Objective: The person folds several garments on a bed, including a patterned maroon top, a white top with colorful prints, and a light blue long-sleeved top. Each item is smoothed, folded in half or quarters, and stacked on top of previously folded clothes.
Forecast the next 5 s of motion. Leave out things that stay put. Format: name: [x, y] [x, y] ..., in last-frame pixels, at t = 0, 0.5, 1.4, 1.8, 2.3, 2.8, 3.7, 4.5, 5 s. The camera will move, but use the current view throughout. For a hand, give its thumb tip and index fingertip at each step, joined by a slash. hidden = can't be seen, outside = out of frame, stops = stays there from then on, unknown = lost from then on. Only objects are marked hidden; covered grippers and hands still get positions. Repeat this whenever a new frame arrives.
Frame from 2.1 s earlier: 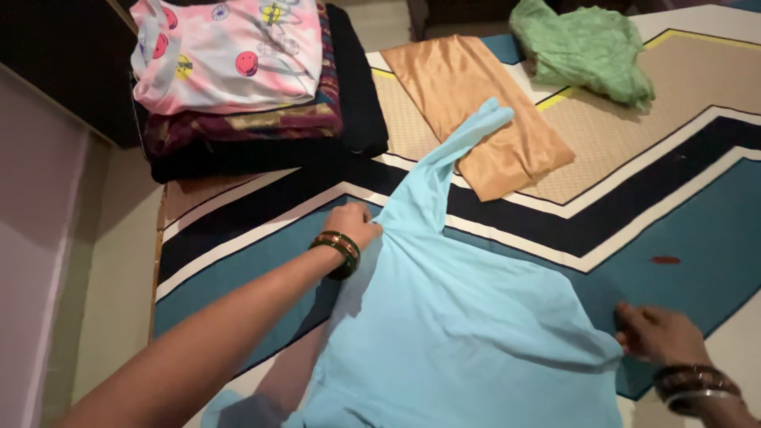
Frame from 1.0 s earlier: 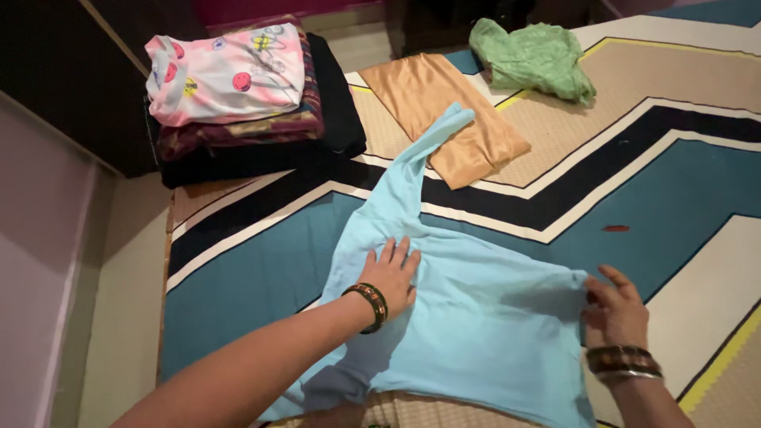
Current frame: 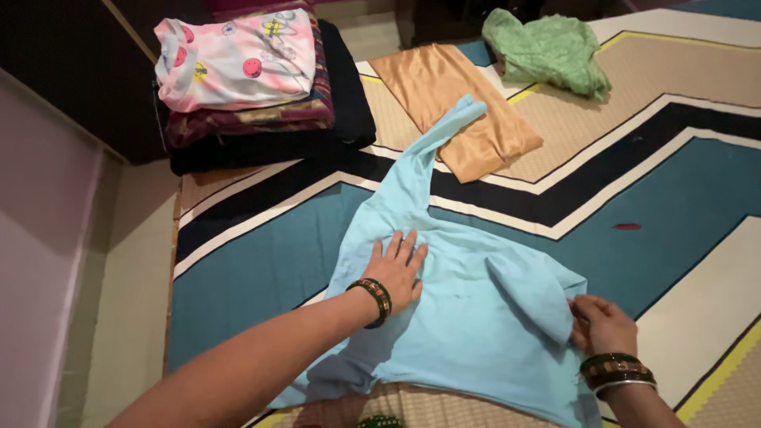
light blue long-sleeved top: [452, 304] [447, 303] [462, 303] [464, 298] [458, 292] [460, 284] [458, 291] [447, 288] [441, 303]
left hand: [417, 285]/[421, 245] [415, 286]/[419, 245] [398, 235]/[397, 207] [390, 208]/[373, 201] [385, 196]/[392, 179] [404, 165]/[403, 159] [362, 323]/[342, 282] [370, 354]/[377, 345] [364, 401]/[361, 374]
right hand: [578, 299]/[578, 295] [550, 289]/[547, 268] [587, 239]/[592, 227] [571, 228]/[576, 217] [567, 230]/[575, 212] [565, 239]/[566, 233] [584, 369]/[604, 344] [579, 411]/[591, 387] outside/[588, 422]

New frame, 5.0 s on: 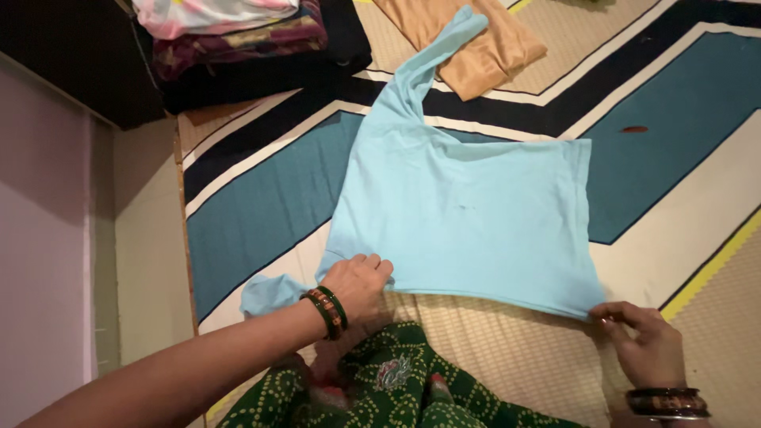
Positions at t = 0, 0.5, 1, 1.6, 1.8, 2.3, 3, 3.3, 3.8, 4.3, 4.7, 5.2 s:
light blue long-sleeved top: [454, 212] [460, 215] [459, 210] [463, 210] [463, 214] [468, 210] [465, 200] [468, 202] [464, 199] [468, 203] [459, 205] [459, 170]
left hand: [384, 302]/[380, 280] [365, 220]/[346, 200] [346, 212]/[328, 209] [385, 119]/[366, 107] [418, 112]/[424, 94] [420, 115]/[412, 106] [411, 141]/[406, 110] [411, 145]/[396, 110] [392, 219]/[376, 181] [355, 238]/[348, 201] [338, 314]/[336, 262] [329, 155]/[331, 140]
right hand: [600, 321]/[596, 309] [488, 250]/[505, 223] [545, 247]/[591, 221] [591, 132]/[605, 140] [574, 128]/[594, 131] [597, 145]/[607, 147] [521, 167]/[555, 137] [541, 173]/[580, 145] [526, 241]/[568, 212] [540, 308]/[553, 261] [563, 311]/[552, 274] [593, 217]/[594, 204]

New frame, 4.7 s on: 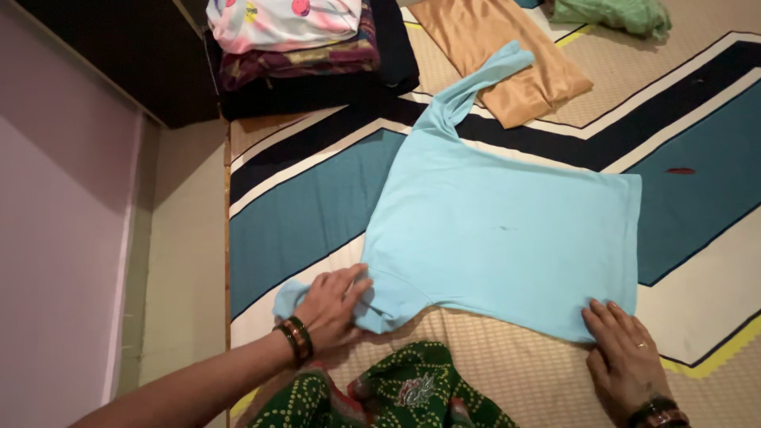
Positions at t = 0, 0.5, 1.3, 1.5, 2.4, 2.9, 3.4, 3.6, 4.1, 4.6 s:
light blue long-sleeved top: [495, 232] [496, 196] [495, 195] [502, 198] [485, 202] [498, 202] [484, 203] [492, 205] stops
left hand: [366, 330]/[369, 278] [370, 174]/[372, 159] [391, 199]/[369, 205] [393, 198]/[379, 209] [454, 236]/[448, 221] [392, 222]/[392, 190] [445, 253]/[441, 210] [437, 253]/[437, 211] [406, 240]/[418, 218] [406, 241]/[417, 218]
right hand: [597, 348]/[588, 309] [632, 254]/[633, 241] [629, 255]/[662, 246] [627, 268]/[660, 266] [471, 259]/[490, 229] [569, 264]/[612, 238] [480, 260]/[510, 223] [573, 271]/[609, 237] [654, 296]/[657, 292] [647, 299]/[649, 297]

